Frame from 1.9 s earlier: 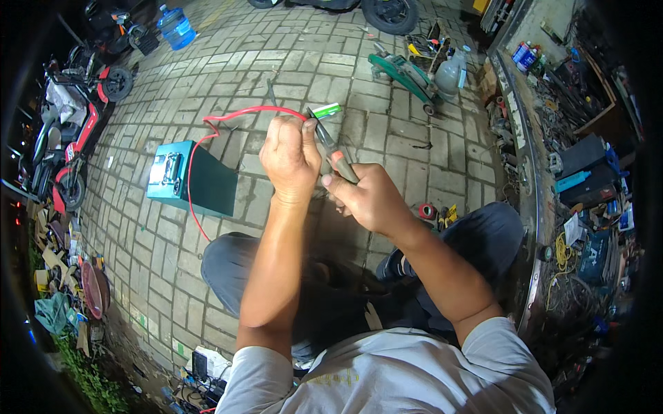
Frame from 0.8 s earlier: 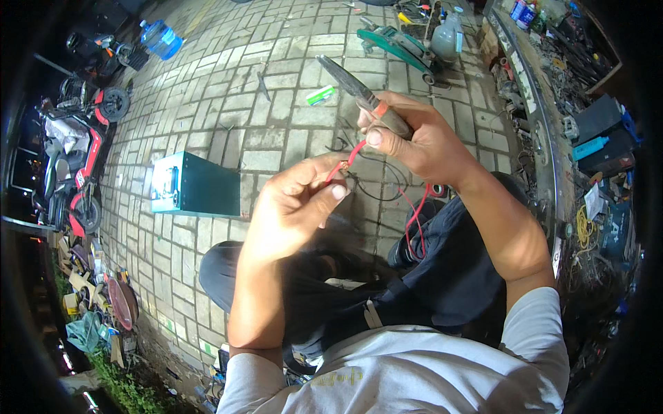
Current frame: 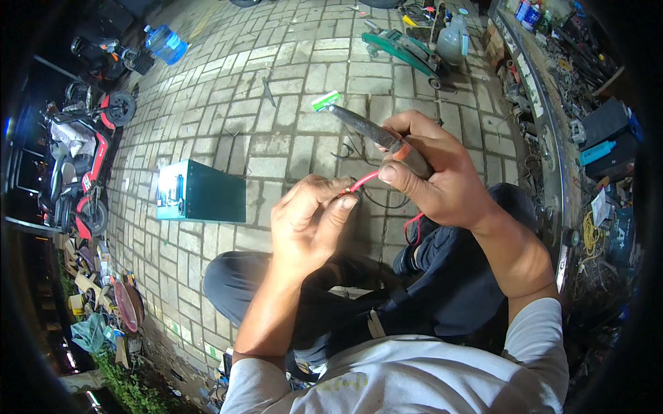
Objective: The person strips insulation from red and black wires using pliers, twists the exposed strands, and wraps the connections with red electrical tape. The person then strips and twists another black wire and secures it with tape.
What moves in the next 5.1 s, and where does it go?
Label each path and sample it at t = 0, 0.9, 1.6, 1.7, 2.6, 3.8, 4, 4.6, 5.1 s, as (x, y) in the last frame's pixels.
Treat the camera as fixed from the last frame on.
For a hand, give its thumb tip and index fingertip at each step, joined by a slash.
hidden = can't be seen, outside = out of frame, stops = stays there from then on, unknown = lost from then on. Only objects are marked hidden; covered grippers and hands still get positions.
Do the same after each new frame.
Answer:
orange-handled pliers: (388, 142) (376, 115) (396, 129) (394, 144) (347, 187) (346, 227) (400, 177) (408, 174) (408, 174)
red wire spliced to a black cable: (357, 185) (356, 183) (298, 158) (288, 158) (264, 172) (258, 161) (289, 159) (367, 231) (367, 215)
left hand: (353, 199)/(346, 186) (325, 190)/(352, 182) (301, 171)/(321, 165) (296, 170)/(313, 161) (265, 183)/(275, 165) (264, 167)/(276, 158) (289, 162)/(306, 154) (362, 240)/(351, 243) (357, 225)/(354, 217)
right hand: (384, 177)/(391, 161) (376, 158)/(379, 145) (384, 160)/(383, 134) (390, 172)/(387, 149) (340, 214)/(341, 191) (347, 257)/(341, 290) (397, 202)/(395, 210) (383, 235)/(386, 229) (384, 221)/(381, 218)

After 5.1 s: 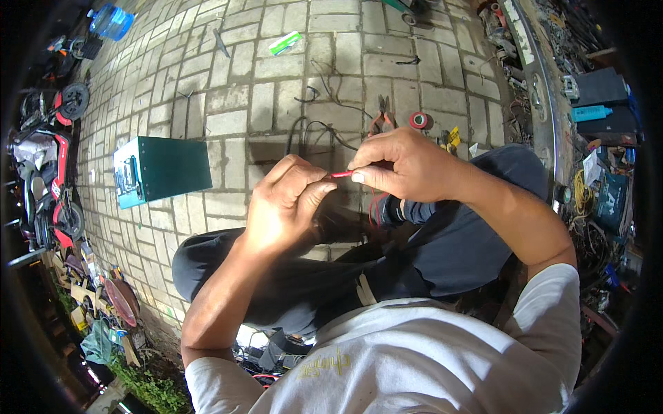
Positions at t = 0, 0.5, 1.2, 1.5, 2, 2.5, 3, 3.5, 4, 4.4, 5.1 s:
red wire spliced to a black cable: (341, 174) (333, 165) (324, 128) (298, 119) (290, 87) (300, 116) (315, 138) (296, 113) (312, 135) (318, 140) (313, 135)
roll of red electrical tape: (418, 120) (418, 120) (418, 120) (416, 124) (403, 63) (353, 141) (342, 163) (323, 162) (317, 144) (313, 146) (319, 159)
left hand: (330, 187)/(325, 178) (315, 175)/(317, 165) (307, 150)/(311, 142) (285, 137)/(288, 131) (305, 126)/(302, 100) (309, 167)/(310, 140) (311, 176)/(304, 158) (301, 157)/(298, 156) (288, 153)/(281, 127) (295, 153)/(299, 128) (292, 156)/(296, 148)
right hand: (362, 180)/(358, 177) (354, 169)/(357, 170) (413, 93)/(409, 85) (416, 134)/(422, 124) (420, 84)/(396, 64) (364, 105)/(327, 131) (339, 143)/(325, 167) (331, 169)/(327, 166) (323, 142)/(306, 142) (324, 157)/(304, 145) (328, 172)/(308, 154)

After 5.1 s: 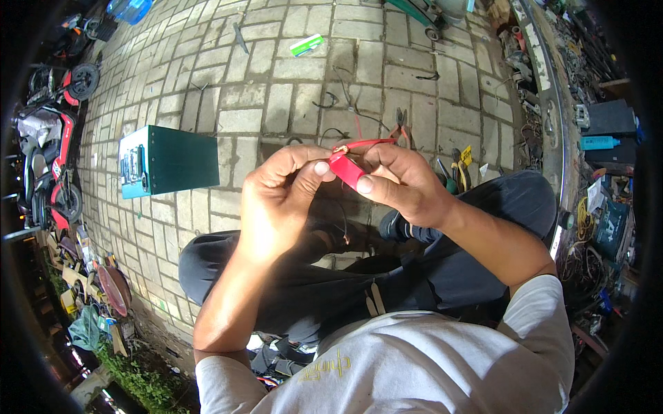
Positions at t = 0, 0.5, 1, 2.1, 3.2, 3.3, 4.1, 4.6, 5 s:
red wire spliced to a black cable: (349, 147) (392, 129) (375, 136) (369, 164) (370, 153) (365, 136) (381, 143) (372, 129) (388, 132)
roll of red electrical tape: (349, 171) (348, 144) (338, 159) (337, 157) (344, 173) (352, 185) (345, 146) (369, 174) (366, 159)
left hand: (326, 166)/(330, 158) (337, 171)/(330, 165) (337, 162)/(332, 189) (340, 173)/(327, 197) (339, 157)/(335, 182) (330, 167)/(329, 173) (351, 181)/(341, 171) (341, 170)/(336, 175) (365, 193)/(343, 162)
right hand: (362, 186)/(341, 165) (390, 165)/(363, 146) (363, 149)/(352, 147) (357, 177)/(353, 166) (358, 160)/(348, 157) (357, 144)/(348, 150) (367, 149)/(357, 165) (361, 142)/(352, 147) (365, 150)/(357, 156)

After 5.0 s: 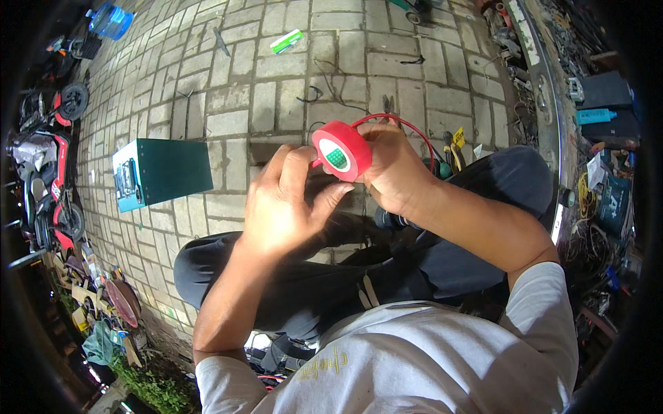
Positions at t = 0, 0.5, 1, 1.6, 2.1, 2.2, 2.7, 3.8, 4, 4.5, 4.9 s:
red wire spliced to a black cable: (360, 121) (345, 149) (349, 124) (348, 122) (324, 141) (320, 148) (347, 112) (337, 133) (328, 139) (326, 144) (323, 137)
roll of red electrical tape: (341, 151) (307, 138) (328, 146) (346, 162) (278, 139) (290, 138) (338, 163) (328, 180) (327, 175) (277, 146) (328, 172)
left hand: (343, 186)/(317, 156) (319, 161)/(319, 164) (318, 179)/(309, 164) (342, 197)/(313, 132) (296, 143)/(303, 153) (294, 136)/(307, 152) (355, 189)/(311, 127) (302, 152)/(300, 133) (343, 196)/(303, 129) (282, 132)/(302, 153) (315, 160)/(293, 136)
right hand: (338, 142)/(331, 149) (335, 164)/(330, 155) (333, 134)/(330, 144) (336, 131)/(334, 137) (333, 136)/(331, 133) (331, 142)/(329, 134) (327, 121)/(327, 128) (324, 139)/(318, 142) (334, 127)/(336, 137) (324, 148)/(320, 143) (328, 129)/(326, 129)

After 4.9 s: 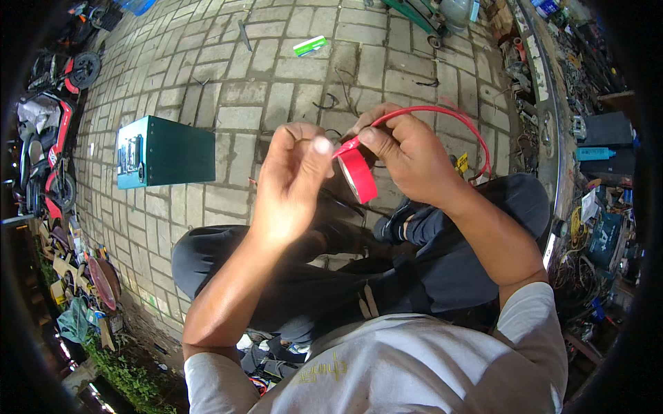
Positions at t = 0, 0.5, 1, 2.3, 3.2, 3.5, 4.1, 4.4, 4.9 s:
red wire spliced to a black cable: (354, 141) (365, 139) (357, 141) (413, 118) (377, 116) (362, 145) (393, 106) (360, 140) (362, 126)
roll of red electrical tape: (356, 175) (325, 163) (358, 178) (340, 138) (354, 140) (340, 141) (341, 131) (336, 144) (355, 151)
left hand: (347, 161)/(324, 136) (374, 191)/(332, 141) (334, 151)/(329, 135) (347, 170)/(340, 154) (349, 161)/(345, 144) (328, 147)/(335, 173) (357, 163)/(340, 151) (318, 138)/(316, 189) (339, 159)/(332, 148)
right hand: (362, 134)/(357, 135) (372, 131)/(363, 136) (371, 126)/(355, 137) (377, 157)/(360, 148) (389, 156)/(353, 137) (362, 170)/(360, 141) (378, 148)/(341, 125) (360, 174)/(354, 143) (373, 165)/(355, 165)

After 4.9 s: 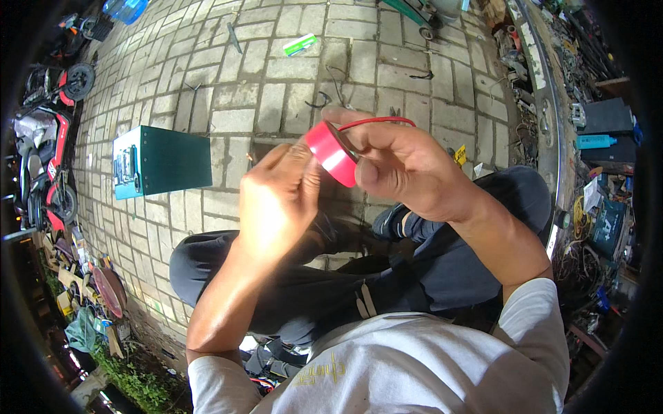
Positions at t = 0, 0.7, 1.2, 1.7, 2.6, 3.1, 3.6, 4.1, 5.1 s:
red wire spliced to a black cable: (347, 126) (359, 127) (379, 128) (281, 72) (305, 110) (302, 128) (270, 91) (258, 74) (206, 122)
roll of red electrical tape: (335, 154) (358, 167) (365, 164) (335, 287) (553, 241) hidden hidden hidden hidden
left hand: (325, 161)/(317, 150) (322, 146)/(319, 157) (363, 133)/(369, 146) (294, 89)/(309, 93) (293, 129)/(308, 142) (287, 136)/(294, 145) (253, 94)/(282, 107) (223, 41)/(248, 46) (133, 128)/(150, 110)
right hand: (352, 169)/(337, 169) (340, 151)/(333, 146) (356, 184)/(349, 159) (337, 262)/(330, 241) (551, 233)/(560, 238) (556, 213)/(565, 216) (452, 178)/(446, 154) (331, 228)/(313, 219) (350, 80)/(350, 80)

